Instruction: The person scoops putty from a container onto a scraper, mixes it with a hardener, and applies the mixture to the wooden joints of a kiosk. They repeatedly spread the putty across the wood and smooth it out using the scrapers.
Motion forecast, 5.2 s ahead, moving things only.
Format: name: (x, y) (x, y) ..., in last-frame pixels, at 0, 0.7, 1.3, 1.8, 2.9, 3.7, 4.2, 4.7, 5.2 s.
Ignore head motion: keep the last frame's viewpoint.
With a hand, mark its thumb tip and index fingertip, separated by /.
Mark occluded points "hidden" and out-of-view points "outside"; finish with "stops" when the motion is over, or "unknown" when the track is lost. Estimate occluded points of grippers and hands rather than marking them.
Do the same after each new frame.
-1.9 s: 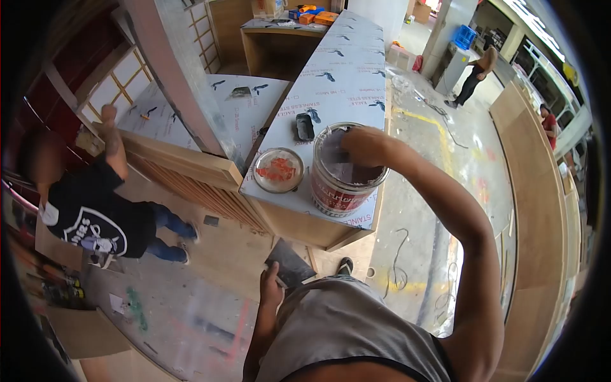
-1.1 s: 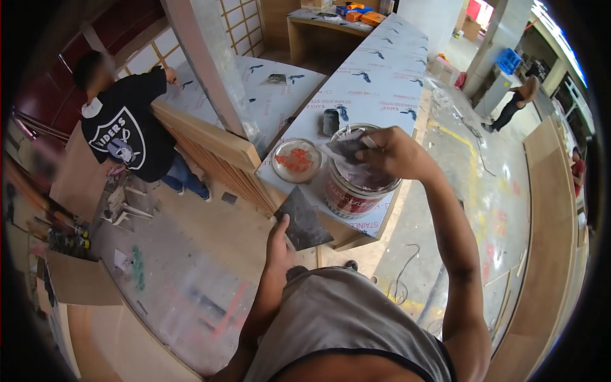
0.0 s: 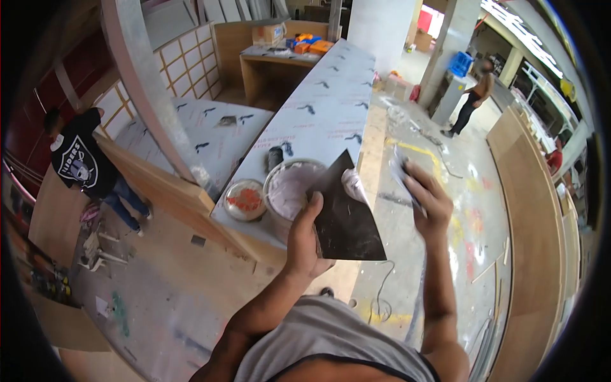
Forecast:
large dark metal scraper: (346, 214) (442, 237) (417, 276) (202, 251) (192, 233) (210, 239) (226, 282) (230, 308) (223, 299)
small metal scraper: (403, 178) (430, 232) (441, 257) hidden (190, 215) (228, 261) (222, 320) (300, 304) (295, 327)
left hand: (317, 193)/(340, 179) (435, 219)/(439, 218) (416, 259)/(400, 271) (191, 236)/(207, 235) (184, 221)/(196, 218) (201, 236)/(201, 251) (209, 271)/(228, 268) (232, 291)/(235, 314) (203, 283)/(219, 273)
right hand: (407, 192)/(402, 177) (455, 222)/(445, 216) (446, 267)/(441, 271) (241, 241)/(237, 225) (202, 226)/(192, 210) (233, 260)/(238, 265) (230, 329)/(221, 312) (310, 299)/(309, 281) (297, 337)/(302, 317)

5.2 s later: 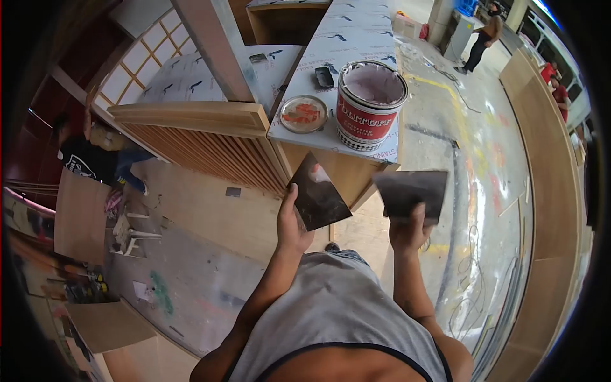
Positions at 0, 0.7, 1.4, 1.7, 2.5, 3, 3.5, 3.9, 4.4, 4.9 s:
large dark metal scraper: (317, 196) (352, 211) (345, 233) (315, 225) (169, 311) (130, 322) (95, 317) (87, 307) (71, 280) (64, 259)
small metal scraper: (411, 195) (402, 183) (394, 173) (342, 245) (154, 309) (119, 317) (96, 303) (71, 282) (63, 273) (54, 255)
left hand: (294, 181)/(308, 168) (332, 198)/(344, 188) (334, 227)/(334, 225) (293, 211)/(315, 201) (159, 308)/(167, 310) (125, 323)/(128, 318) (96, 326)/(97, 321) (85, 311)/(87, 308) (68, 281)/(70, 277) (61, 260)/(65, 259)
right hand: (418, 204)/(415, 184) (367, 177)/(349, 179) (416, 170)/(401, 168) (339, 247)/(339, 238) (165, 315)/(159, 316) (125, 319)/(121, 325) (92, 301)/(93, 296) (74, 288)/(74, 284) (66, 273)/(61, 273) (56, 256)/(54, 258)

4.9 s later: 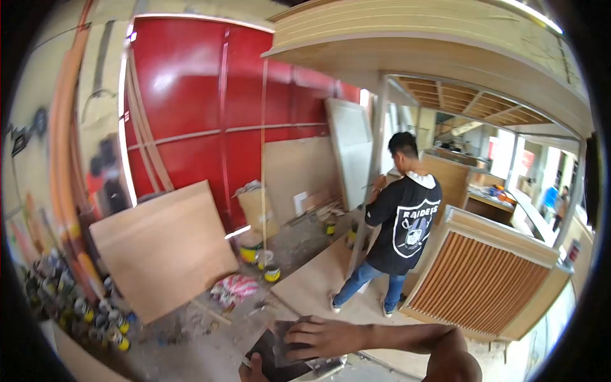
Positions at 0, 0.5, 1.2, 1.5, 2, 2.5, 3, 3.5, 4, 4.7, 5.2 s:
large dark metal scraper: (270, 359) (247, 325) (208, 306) (186, 293) (195, 311) (219, 304) (206, 296) (199, 313) (169, 300) (211, 275) (242, 251)
small metal scraper: (291, 342) (260, 302) (235, 291) (199, 284) (238, 303) (266, 312) (243, 307) (231, 280) (183, 297) (245, 289) (268, 243)
left hand: (259, 356)/(261, 356) (232, 312)/(245, 314) (202, 303)/(207, 302) (177, 285)/(188, 285) (185, 302)/(198, 303) (209, 293)/(218, 297) (192, 285)/(201, 292) (190, 303)/(197, 305) (165, 294)/(174, 292) (201, 268)/(210, 270) (231, 247)/(236, 250)
right hand: (311, 350)/(288, 350) (258, 313)/(252, 300) (238, 289)/(242, 289) (197, 289)/(201, 279) (239, 305)/(238, 301) (256, 313)/(261, 314) (240, 309)/(240, 310) (225, 282)/(226, 286) (186, 310)/(179, 289) (250, 283)/(242, 284) (266, 247)/(270, 242)

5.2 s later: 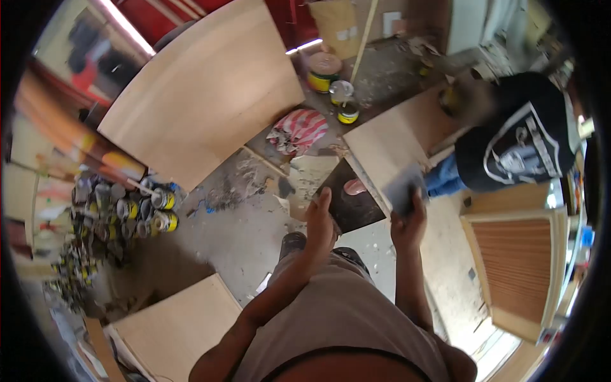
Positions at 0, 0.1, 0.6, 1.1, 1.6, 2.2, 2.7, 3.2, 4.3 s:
large dark metal scraper: (349, 199) (355, 180) (364, 184) (271, 170) (238, 174) (240, 173) (232, 162) (283, 152) (243, 176)
small metal scraper: (405, 189) (391, 211) (412, 146) (266, 125) (298, 162) (324, 191) (306, 156) (340, 183) (365, 214)
left hand: (325, 186)/(334, 186) (334, 175)/(341, 181) (350, 175)/(351, 169) (262, 142)/(278, 149) (231, 149)/(243, 161) (234, 152)/(246, 161) (224, 147)/(234, 153) (273, 135)/(279, 144) (230, 159)/(242, 164)
right hand: (400, 200)/(408, 186) (401, 207)/(401, 201) (426, 148)/(418, 146) (266, 157)/(278, 136) (304, 195)/(311, 179) (314, 202)/(323, 195) (308, 167)/(307, 164) (337, 187)/(342, 180) (362, 214)/(365, 211)

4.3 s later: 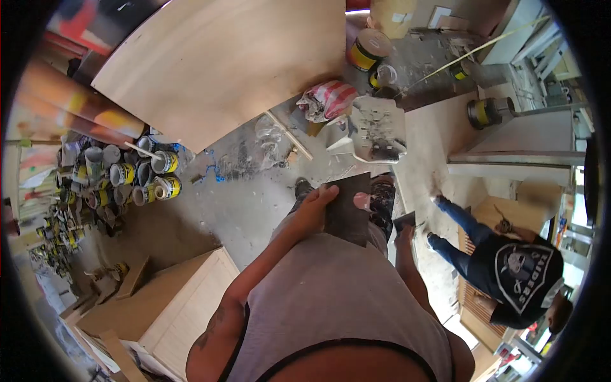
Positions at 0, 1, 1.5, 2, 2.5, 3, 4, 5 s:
large dark metal scraper: (347, 208) (411, 149) (463, 68) (463, 24) hidden hidden hidden hidden
small metal scraper: (405, 223) (407, 230) (478, 90) (499, 49) hidden hidden hidden hidden
left hand: (332, 183)/(341, 188) (397, 132)/(400, 137) (461, 71)/(453, 67) (455, 12)/(451, 2) unknown
right hand: (403, 223)/(404, 219) (412, 227)/(408, 222) (487, 88)/(479, 94) (512, 55)/(501, 48) unknown

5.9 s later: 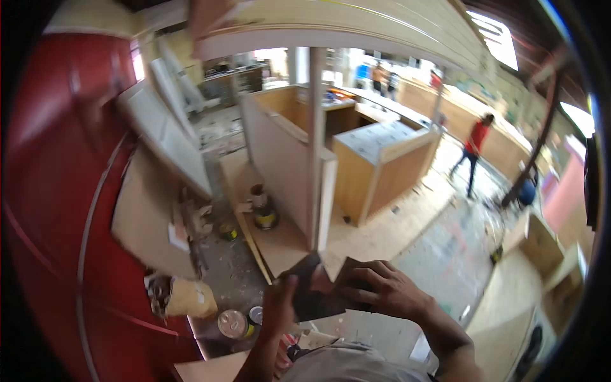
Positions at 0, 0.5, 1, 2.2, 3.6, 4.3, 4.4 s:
large dark metal scraper: (310, 289) (374, 275) (391, 291) (383, 300) (421, 308) (384, 291) (389, 291)
small metal scraper: (355, 283) (434, 264) (446, 253) (427, 287) (439, 286) (442, 278) hidden
left hand: (293, 276)/(300, 278) (355, 265)/(354, 262) (381, 282)/(380, 279) (378, 288)/(377, 285) (416, 289)/(424, 283) (367, 281)/(380, 274) (372, 282)/(382, 276)
right hand: (362, 302)/(342, 290) (435, 269)/(436, 260) (440, 262)/(444, 252) (427, 309)/(421, 300) (447, 280)/(440, 280) (432, 291)/(432, 282) (411, 296)/(408, 283)

